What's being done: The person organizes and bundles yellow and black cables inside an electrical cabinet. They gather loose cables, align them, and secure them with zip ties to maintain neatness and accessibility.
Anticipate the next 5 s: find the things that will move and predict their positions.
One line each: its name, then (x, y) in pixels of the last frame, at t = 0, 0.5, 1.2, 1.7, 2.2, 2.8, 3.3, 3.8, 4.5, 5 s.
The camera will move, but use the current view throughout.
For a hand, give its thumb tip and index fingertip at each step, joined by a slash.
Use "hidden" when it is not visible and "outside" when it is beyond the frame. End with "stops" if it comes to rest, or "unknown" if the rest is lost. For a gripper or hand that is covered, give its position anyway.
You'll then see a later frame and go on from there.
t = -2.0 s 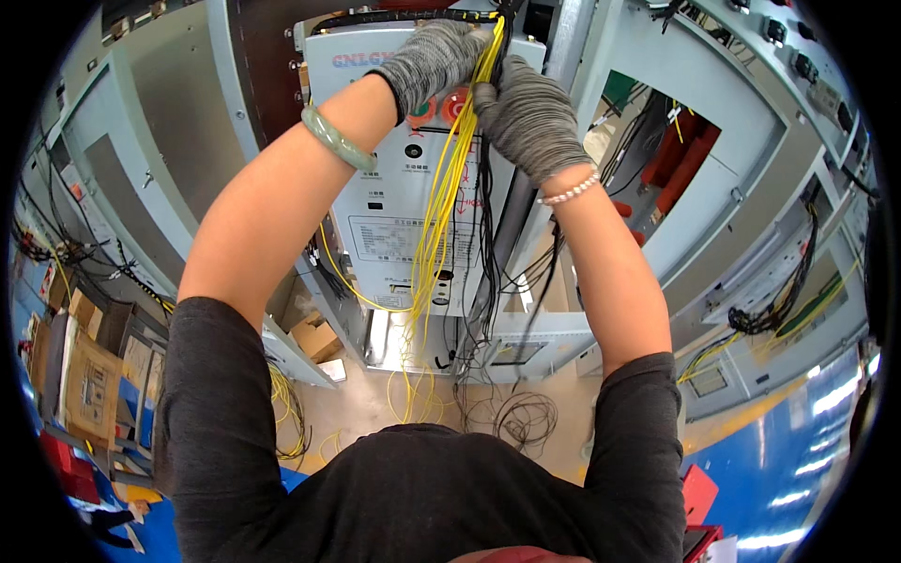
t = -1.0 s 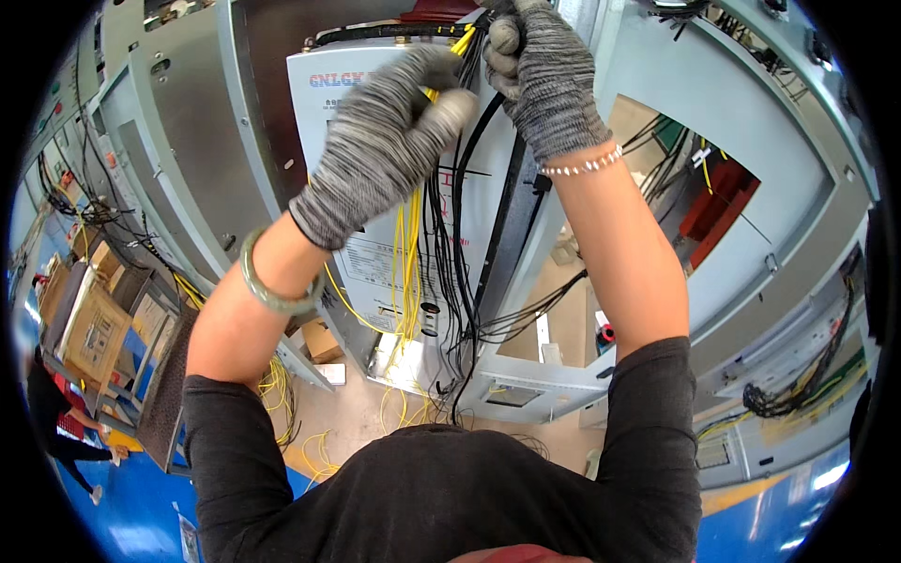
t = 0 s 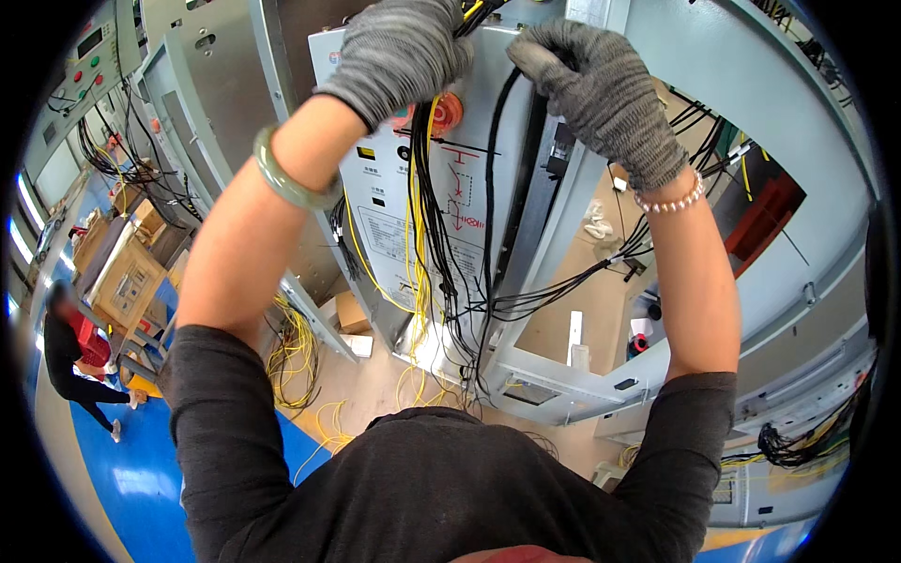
yellow and black cable bundle: (422, 197) (417, 169) (415, 161) (418, 153) (416, 158) (409, 158) (408, 153) (416, 153) (410, 171) (413, 182)
black spiral cable wrap: (490, 176) (486, 163) (439, 179) (428, 169) (411, 192) (391, 171) (396, 172) (408, 181) (472, 166) (473, 162)
left hand: (468, 45)/(446, 24) (464, 30)/(455, 37) (470, 27)/(436, 40) (445, 31)/(443, 12) (444, 12)/outside (437, 13)/(438, 18) (446, 29)/(439, 17) (439, 22)/(437, 8) (469, 10)/(457, 14) (462, 84)/(445, 44)
right hand: (514, 51)/(525, 49) (511, 14)/(512, 15) outside/(498, 5) outside outside outside/(490, 24) outside/(480, 2) outside (492, 11)/(501, 13) (478, 32)/(504, 23)

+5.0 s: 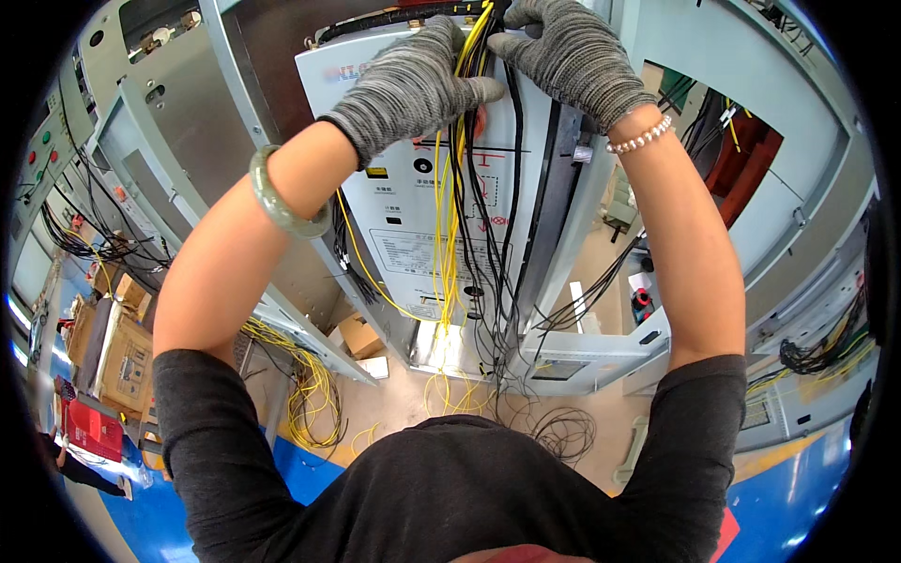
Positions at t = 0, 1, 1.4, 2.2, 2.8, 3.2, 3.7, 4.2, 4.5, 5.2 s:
yellow and black cable bundle: (459, 190) (429, 192) (417, 188) (471, 166) (527, 182) (543, 185) (543, 193) (495, 170) (492, 160) (499, 198)
black spiral cable wrap: (518, 162) (592, 210) (490, 130) (382, 159) (429, 195) (423, 189) (458, 186) (411, 191) (444, 186) hidden
left hand: (490, 87)/(459, 48) outside/(487, 24) outside (480, 32)/(477, 17) (506, 23)/(496, 14) (524, 25)/(512, 13) (519, 10)/(506, 9) (507, 0)/(484, 10) outside/(505, 4) (554, 41)/(545, 28)
right hand: (510, 35)/(526, 24) (526, 0)/outside (494, 13)/(498, 13) (467, 27)/(483, 33) (494, 45)/(522, 32) (521, 43)/(536, 1) (520, 44)/(537, 1) (496, 34)/(528, 9) (497, 20)/(521, 7) (580, 3)/(577, 23)

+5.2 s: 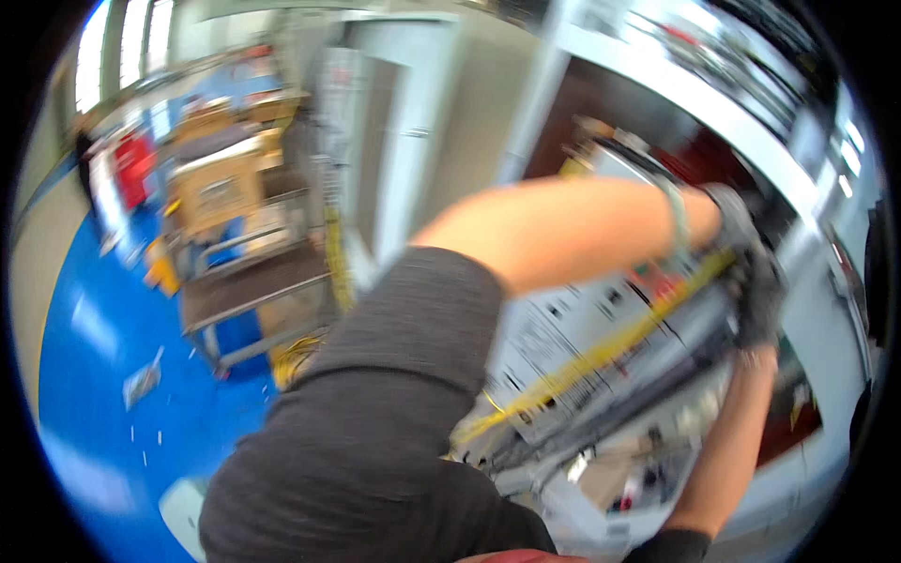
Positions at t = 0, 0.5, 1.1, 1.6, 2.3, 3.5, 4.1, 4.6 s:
yellow and black cable bundle: (626, 338) (624, 350) (611, 340) (622, 371) (623, 382) (677, 406) (657, 384) (645, 389)
black spiral cable wrap: hidden hidden (557, 546) (562, 487) hidden (699, 331) (651, 418) (654, 416)
left hand: (726, 256)/(725, 242) (741, 285)/(731, 269) (720, 226)/(702, 224) (721, 277)/(717, 258) (722, 297)/(722, 274) (735, 304)/(730, 287) (757, 327)/(735, 309) (747, 324)/(725, 316)
right hand: (758, 246)/(748, 258) (769, 307)/(763, 294) outside (562, 493)/(565, 477) (705, 376)/(716, 340) (722, 348)/(711, 346) (729, 311)/(736, 320) (754, 304)/(749, 311)

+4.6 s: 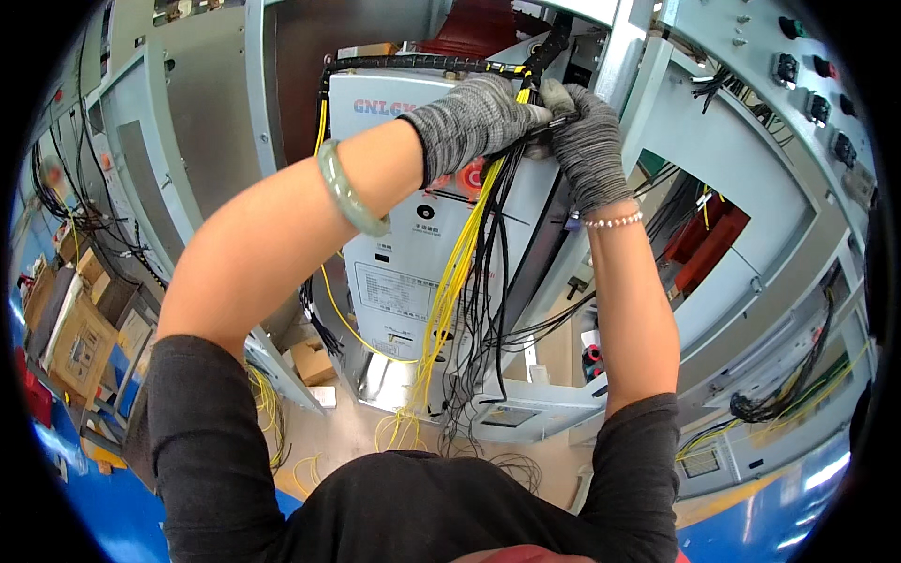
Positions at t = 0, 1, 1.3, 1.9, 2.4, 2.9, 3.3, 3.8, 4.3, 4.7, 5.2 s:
yellow and black cable bundle: (472, 246) (454, 245) (479, 269) (496, 253) (467, 266) (489, 255) (528, 157) (530, 147) (511, 196) (497, 230) (481, 267)
black spiral cable wrap: (504, 267) (535, 151) (537, 165) (437, 232) (474, 320) hidden hidden hidden hidden hidden (493, 250)
left hand: (549, 114)/(520, 124) (542, 96)/(538, 109) (516, 85)/(539, 100) (517, 94)/(501, 102) (543, 158)/(527, 171) (285, 479)/(282, 483) (285, 547)/(289, 549) (52, 191)/(47, 170) (73, 249)/(73, 224) outside (283, 473)/(279, 467)
right hand: (543, 89)/(545, 102) (510, 215)/(511, 181) (468, 177)/(456, 191) (492, 164)/(492, 178) (528, 135)/(537, 106) (544, 114)/(537, 105) (549, 120)/(549, 103) (508, 95)/(511, 77) (487, 97)/(494, 80) (512, 113)/(520, 92) (549, 135)/(557, 113)

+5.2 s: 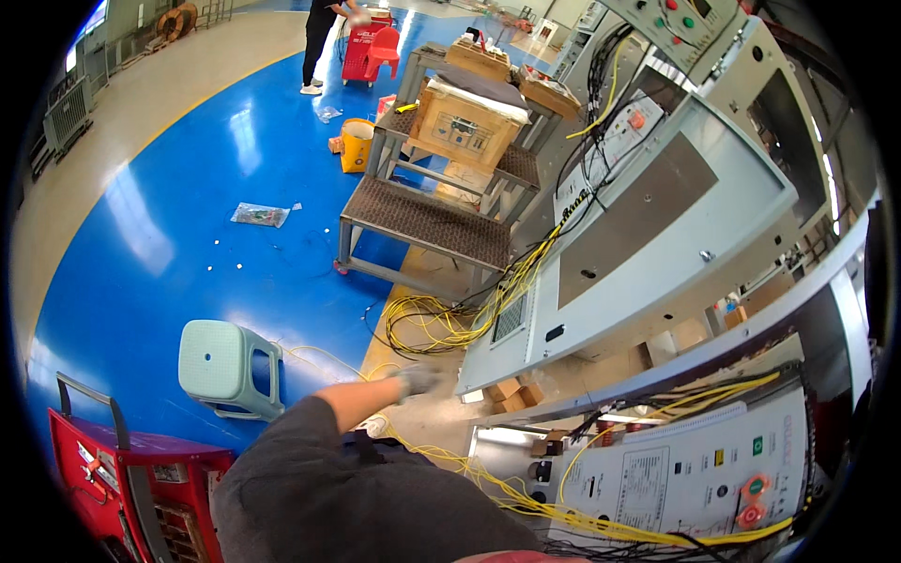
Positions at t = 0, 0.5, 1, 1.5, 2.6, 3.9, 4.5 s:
yellow and black cable bundle: (676, 539) (675, 539) (690, 534) (698, 544) (709, 555) (699, 548) (692, 559)
black spiral cable wrap: (690, 542) (697, 541) (743, 556) outside (727, 487) outside outside
left hand: (433, 391)/(434, 383) (779, 511)/(786, 502) (785, 522)/(778, 511) unknown
right hand: (773, 536)/(785, 531) (777, 539)/(789, 526) outside outside (772, 539)/(759, 534) outside (765, 545)/(751, 536)

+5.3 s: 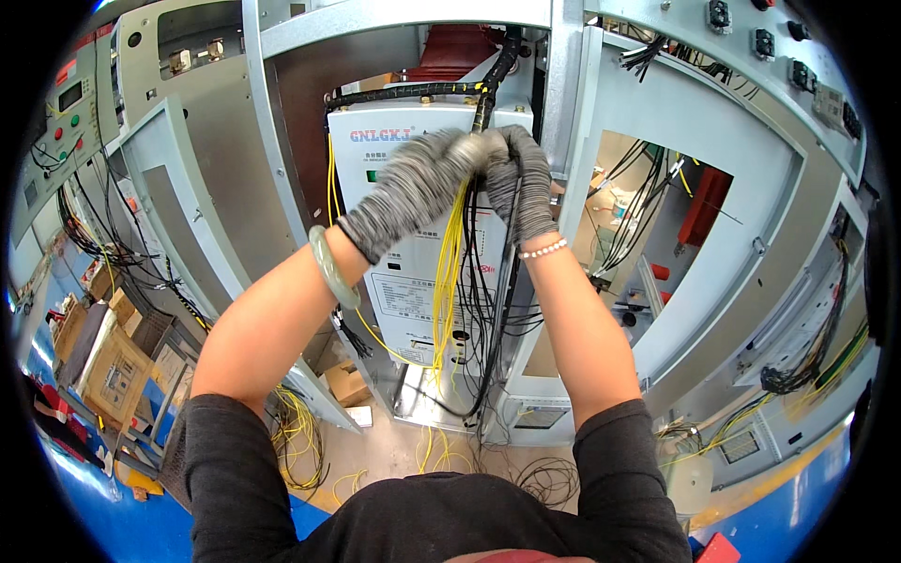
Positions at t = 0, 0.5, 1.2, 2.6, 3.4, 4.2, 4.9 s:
yellow and black cable bundle: (459, 253) (469, 256) (471, 280) (455, 315) (469, 312) (457, 294) (458, 293)
black spiral cable wrap: (507, 267) (513, 195) hidden (547, 297) (490, 364) (494, 306) (489, 360)
left hand: (489, 149)/(482, 154) (493, 137)/(484, 152) (490, 156)/(513, 153) (526, 158)/(521, 182) (489, 168)/(499, 161) (485, 183)/(482, 179) (499, 176)/(500, 174)
right hand: (503, 132)/(492, 142) (506, 265)/(511, 244) (465, 226)/(467, 211) (548, 383)/(535, 348) (507, 170)/(459, 197) (506, 162)/(500, 173) (498, 305)/(505, 279)

